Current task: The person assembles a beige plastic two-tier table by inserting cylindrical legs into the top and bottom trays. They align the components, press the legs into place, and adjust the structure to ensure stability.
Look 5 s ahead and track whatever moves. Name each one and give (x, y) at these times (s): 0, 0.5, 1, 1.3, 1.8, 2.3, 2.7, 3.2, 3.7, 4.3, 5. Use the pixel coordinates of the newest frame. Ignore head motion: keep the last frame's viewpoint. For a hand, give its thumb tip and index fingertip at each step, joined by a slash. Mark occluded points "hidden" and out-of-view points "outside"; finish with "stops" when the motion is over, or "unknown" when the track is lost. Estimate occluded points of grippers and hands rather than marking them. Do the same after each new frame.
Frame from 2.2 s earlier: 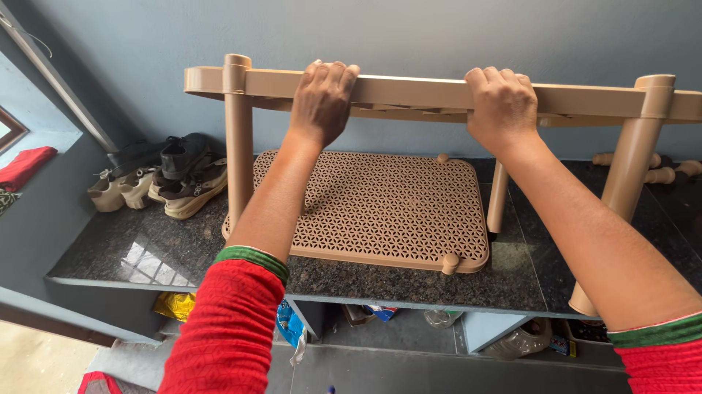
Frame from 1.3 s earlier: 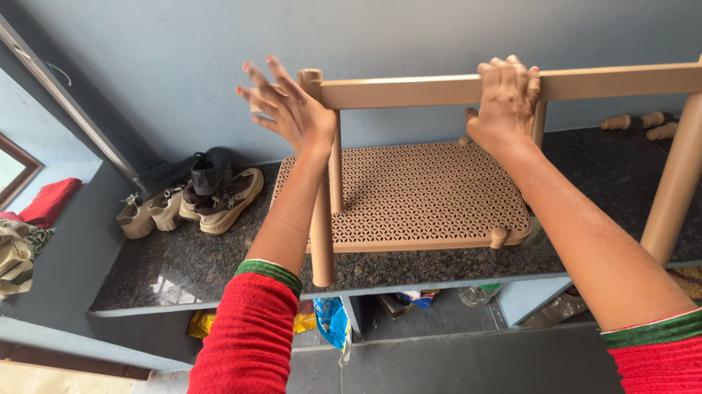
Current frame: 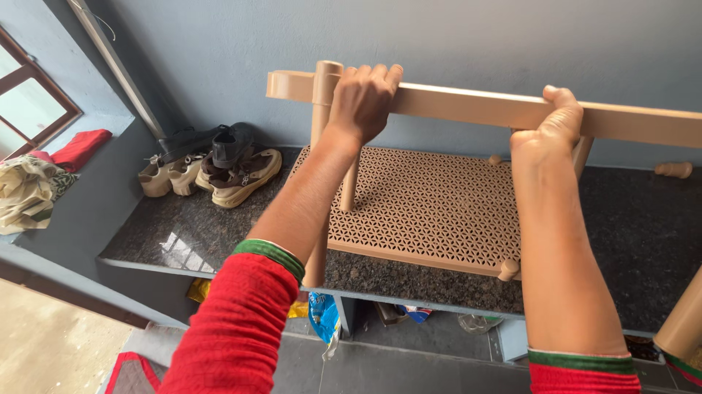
beige plastic tabletop with legs: (510, 109) (507, 100) (439, 96) (424, 86) (417, 92) (389, 96) (385, 97) (394, 107) (405, 116) (425, 122) (435, 129)
left hand: (379, 86)/(388, 82) (371, 73)/(374, 77) (321, 95)/(321, 94) (325, 109)/(328, 103) (324, 109)/(327, 100) (299, 148)/(246, 120) (254, 124)/(254, 110) (254, 138)/(265, 132) (256, 151)/(267, 146) (283, 125)/(256, 108) (463, 163)/(454, 126)
right hand: (551, 86)/(561, 102) (548, 77)/(584, 85) (464, 111)/(481, 110) (459, 111)/(474, 109) (368, 136)/(371, 127) (363, 122)/(364, 119) (372, 107)/(379, 110) (367, 156)/(376, 162) (359, 167)/(366, 175) (423, 183)/(438, 193) (525, 207)/(581, 192)

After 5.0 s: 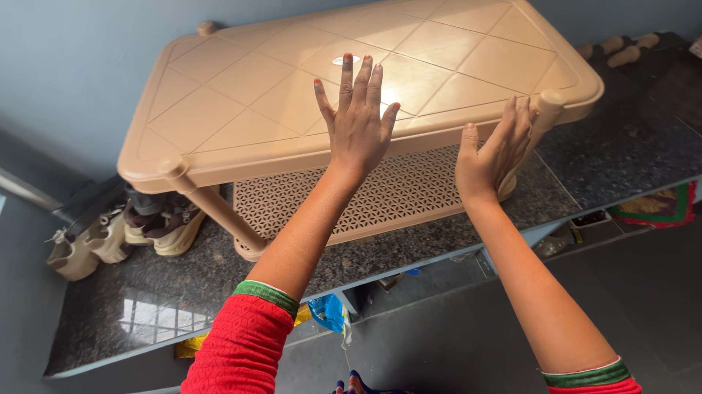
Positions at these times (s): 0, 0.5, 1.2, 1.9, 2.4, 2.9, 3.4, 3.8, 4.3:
beige plastic tabletop with legs: (356, 77) (359, 75) (386, 69) (394, 70) (400, 66) (389, 70) (375, 74) (373, 73) (356, 76)
beige perforated plastic tray: (373, 195) (373, 195) (390, 188) (392, 186) (390, 184) (394, 186) (394, 186) (396, 183) (366, 180)
left hand: (398, 105)/(375, 67) (508, 135)/(504, 92) (516, 123)/(529, 100) (516, 109)/(533, 83) (520, 105)/(541, 78) (524, 110)/(545, 81) (538, 108)/(550, 81) (540, 112)/(556, 83) (415, 141)/(439, 106)
right hand: (470, 128)/(516, 96) (511, 187)/(539, 158) (463, 215)/(474, 195) (466, 213)/(475, 205) (468, 218)/(477, 205) (464, 211)/(481, 199) (467, 209)/(485, 191) (477, 207)/(492, 195) (446, 217)/(456, 210)

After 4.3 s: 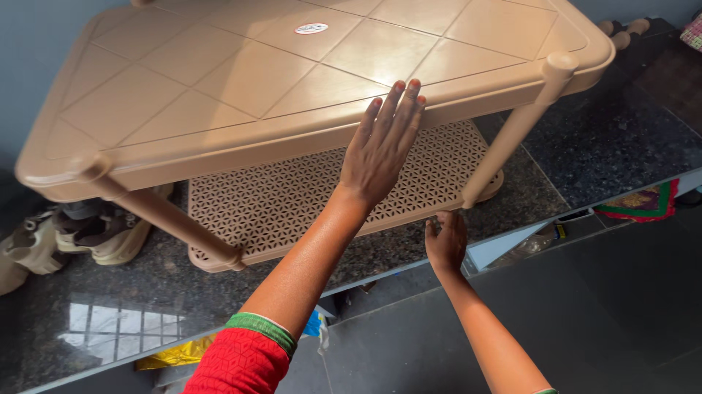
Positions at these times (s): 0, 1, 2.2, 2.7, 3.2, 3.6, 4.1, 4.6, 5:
beige plastic tabletop with legs: (313, 53) (264, 119) (150, 144) (237, 127) (287, 126) (262, 112) (299, 68) (273, 64) (293, 60)
beige perforated plastic tray: (329, 186) (322, 185) (316, 186) (334, 180) (314, 192) (319, 202) stops
left hand: (390, 138)/(420, 94) (177, 207)/(120, 191) (249, 256)/(230, 235) (249, 254)/(226, 235) (216, 261)/(211, 254) (172, 233)/(175, 217) (167, 110)/(135, 69) (163, 113)/(136, 76) (163, 112)/(132, 79)
right hand: (429, 222)/(439, 215) (251, 261)/(249, 234) (244, 258)/(244, 237) (246, 265)/(246, 241) (243, 260)/(241, 239) (200, 230)/(186, 212) (173, 155)/(180, 139) (157, 143)/(180, 156) (276, 127)/(283, 132)

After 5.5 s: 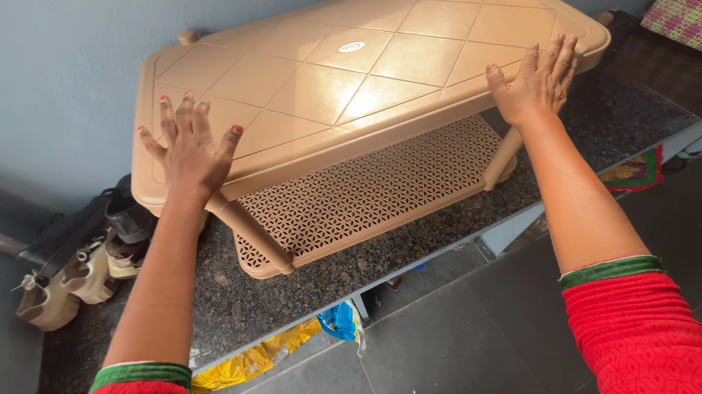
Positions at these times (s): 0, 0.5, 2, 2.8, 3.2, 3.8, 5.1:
beige plastic tabletop with legs: (356, 63) (362, 62) (368, 82) (359, 109) (375, 112) (419, 107) (426, 139)
beige perforated plastic tray: (367, 188) (367, 188) (367, 228) (352, 266) (350, 291) (397, 286) (457, 336)
left hand: (238, 129)/(206, 105) (226, 128)/(185, 110) (204, 172)/(217, 176) (246, 184)/(245, 204) (282, 201)/(285, 223) (328, 209)/(336, 233) (356, 310)/(359, 301)
right hand: (492, 70)/(536, 46) (502, 66)/(543, 44) (397, 135)/(459, 138) (361, 227)/(418, 217) (393, 244)/(433, 246) (450, 241)/(471, 256) (566, 255)/(548, 239)

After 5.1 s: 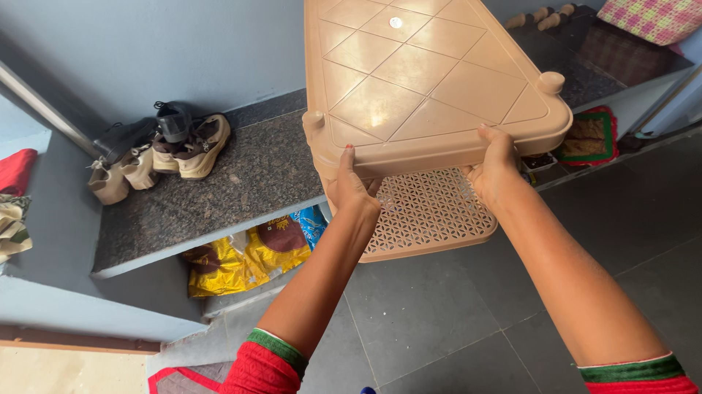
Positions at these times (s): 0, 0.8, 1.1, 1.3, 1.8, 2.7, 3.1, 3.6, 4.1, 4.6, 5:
beige plastic tabletop with legs: (404, 44) (381, 47) (389, 44) (390, 47) (394, 42) (373, 47) (379, 34) (393, 19) (392, 6) (390, 8) (386, 6)
beige perforated plastic tray: (417, 197) (370, 194) (393, 184) (399, 192) (403, 177) (380, 159) (380, 146) (391, 136) (397, 121) (400, 116) (395, 108)
left hand: (351, 146)/(354, 155) (387, 149)/(392, 165) (379, 151)/(352, 172) (370, 113)/(371, 128) (378, 114)/(379, 129) (409, 98)/(424, 107) (453, 89)/(451, 102) (486, 61)/(484, 74) (486, 40)/(487, 53) (490, 27)/(492, 42) (492, 18)/(476, 45)
right hand: (484, 127)/(479, 127) (434, 122)/(436, 127) (473, 120)/(470, 119) (480, 119)/(479, 119) (454, 133)/(487, 137) (515, 83)/(512, 83) (563, 63)/(556, 68) (545, 69)/(586, 59) (537, 40)/(574, 30) (532, 34)/(568, 14) (511, 38)/(532, 25)

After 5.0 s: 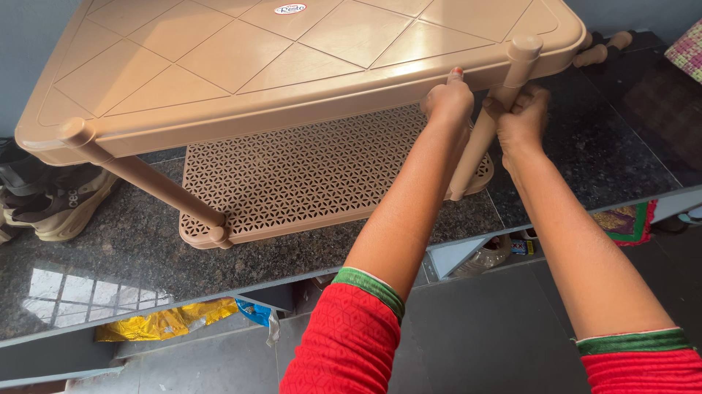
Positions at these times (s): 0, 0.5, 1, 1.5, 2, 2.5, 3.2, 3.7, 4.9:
beige plastic tabletop with legs: (287, 35) (289, 42) (307, 71) (307, 70) (302, 72) (297, 72) (255, 98) (255, 98) (168, 187)
left hand: (456, 68)/(437, 99) (468, 65)/(454, 90) (519, 99)/(492, 96) (518, 107)/(497, 77) (523, 77)/(509, 68) (531, 101)/(509, 82) (402, 159)/(389, 133) (243, 192)/(225, 170) (184, 184)/(176, 182)
right hand: (485, 101)/(522, 82) (483, 89)/(492, 83) (526, 104)/(498, 106) (512, 105)/(498, 105) (503, 104)/(496, 102) (513, 107)/(505, 104) (416, 147)/(425, 135) (264, 192)/(276, 159) (124, 188)/(139, 189)

